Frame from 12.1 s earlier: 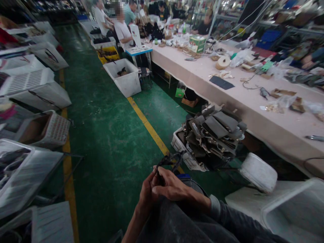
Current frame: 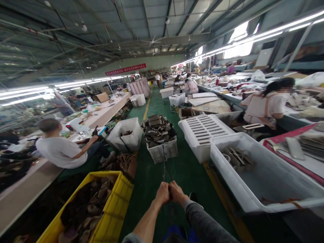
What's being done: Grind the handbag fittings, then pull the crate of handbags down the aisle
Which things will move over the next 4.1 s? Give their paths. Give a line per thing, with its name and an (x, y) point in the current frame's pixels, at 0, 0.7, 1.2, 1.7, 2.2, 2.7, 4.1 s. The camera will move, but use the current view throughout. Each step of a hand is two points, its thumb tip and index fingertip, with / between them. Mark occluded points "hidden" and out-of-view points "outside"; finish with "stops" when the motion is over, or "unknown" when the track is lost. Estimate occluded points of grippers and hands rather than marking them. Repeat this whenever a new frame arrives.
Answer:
white plastic crate of handbags: (160, 139) (188, 185) outside hidden hidden hidden hidden
black pull strap: (166, 171) outside outside hidden hidden hidden hidden
left hand: (169, 192)/(170, 189) outside unknown

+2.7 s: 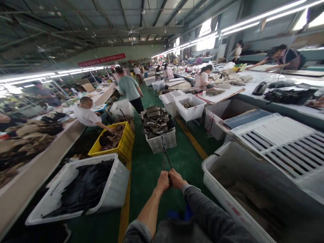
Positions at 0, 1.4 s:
white plastic crate of handbags: (159, 130) outside
black pull strap: (166, 159) outside
left hand: (169, 180)/(170, 178) outside
right hand: (171, 183)/(168, 178) outside

